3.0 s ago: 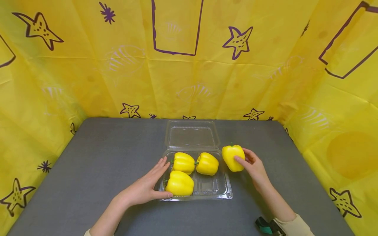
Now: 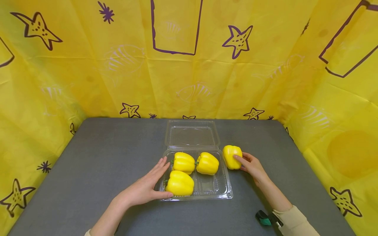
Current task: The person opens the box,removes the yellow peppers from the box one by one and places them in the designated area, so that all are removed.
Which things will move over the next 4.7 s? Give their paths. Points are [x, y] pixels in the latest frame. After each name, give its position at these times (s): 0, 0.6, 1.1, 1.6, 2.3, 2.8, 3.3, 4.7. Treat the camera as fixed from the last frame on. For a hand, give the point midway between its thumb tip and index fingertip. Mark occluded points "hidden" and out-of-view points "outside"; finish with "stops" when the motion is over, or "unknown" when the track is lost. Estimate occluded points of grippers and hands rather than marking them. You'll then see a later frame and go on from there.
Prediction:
right hand: [235, 155] [235, 157] [236, 156] [237, 156] [241, 152] [243, 149] [233, 152] [210, 162]

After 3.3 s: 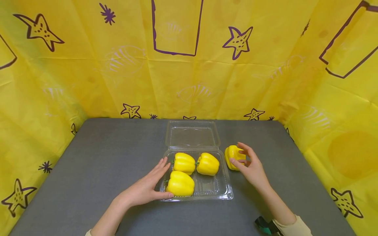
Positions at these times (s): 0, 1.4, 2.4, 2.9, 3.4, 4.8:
right hand: [233, 152] [210, 162] [204, 165] stops

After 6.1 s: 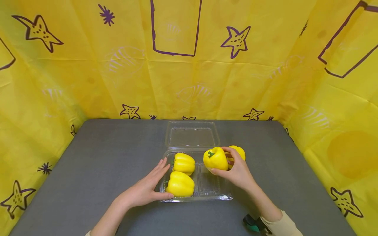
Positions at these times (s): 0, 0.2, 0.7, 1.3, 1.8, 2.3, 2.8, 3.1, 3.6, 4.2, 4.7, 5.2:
yellow bell pepper: [216, 160] [218, 159] [226, 159] [237, 157] [245, 158] [252, 156] [256, 156] [256, 157] stops
right hand: [215, 160] [217, 160] [226, 157] [239, 156] [246, 156] [254, 155] [259, 155] [259, 155] [259, 157] [258, 159] stops

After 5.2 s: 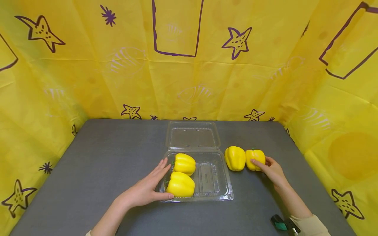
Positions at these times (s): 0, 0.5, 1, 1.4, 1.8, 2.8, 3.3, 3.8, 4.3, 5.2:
right hand: [257, 160] [257, 160] [257, 160] [259, 159] [263, 154] [250, 147] [234, 149] [218, 155] [204, 164] [188, 180]

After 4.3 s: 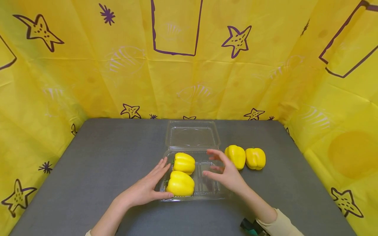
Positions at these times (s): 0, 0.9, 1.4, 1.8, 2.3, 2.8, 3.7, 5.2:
right hand: [204, 163] [187, 180] [182, 183] [179, 185] [177, 185] [177, 185] [177, 185] [180, 182]

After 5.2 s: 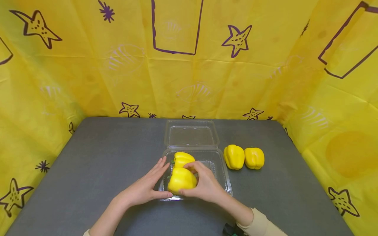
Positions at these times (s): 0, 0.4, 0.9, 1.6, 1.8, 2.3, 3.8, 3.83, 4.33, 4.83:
yellow bell pepper: [182, 180] [187, 178] [192, 174] [204, 168] [208, 166] [217, 162] [251, 154] [251, 154] [259, 152] [267, 153]
right hand: [179, 182] [184, 179] [191, 175] [202, 169] [207, 166] [218, 162] [253, 154] [253, 153] [263, 152] [272, 151]

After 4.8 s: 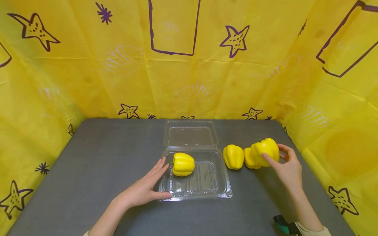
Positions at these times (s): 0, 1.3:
yellow bell pepper: [266, 152] [277, 155]
right hand: [271, 151] [283, 152]

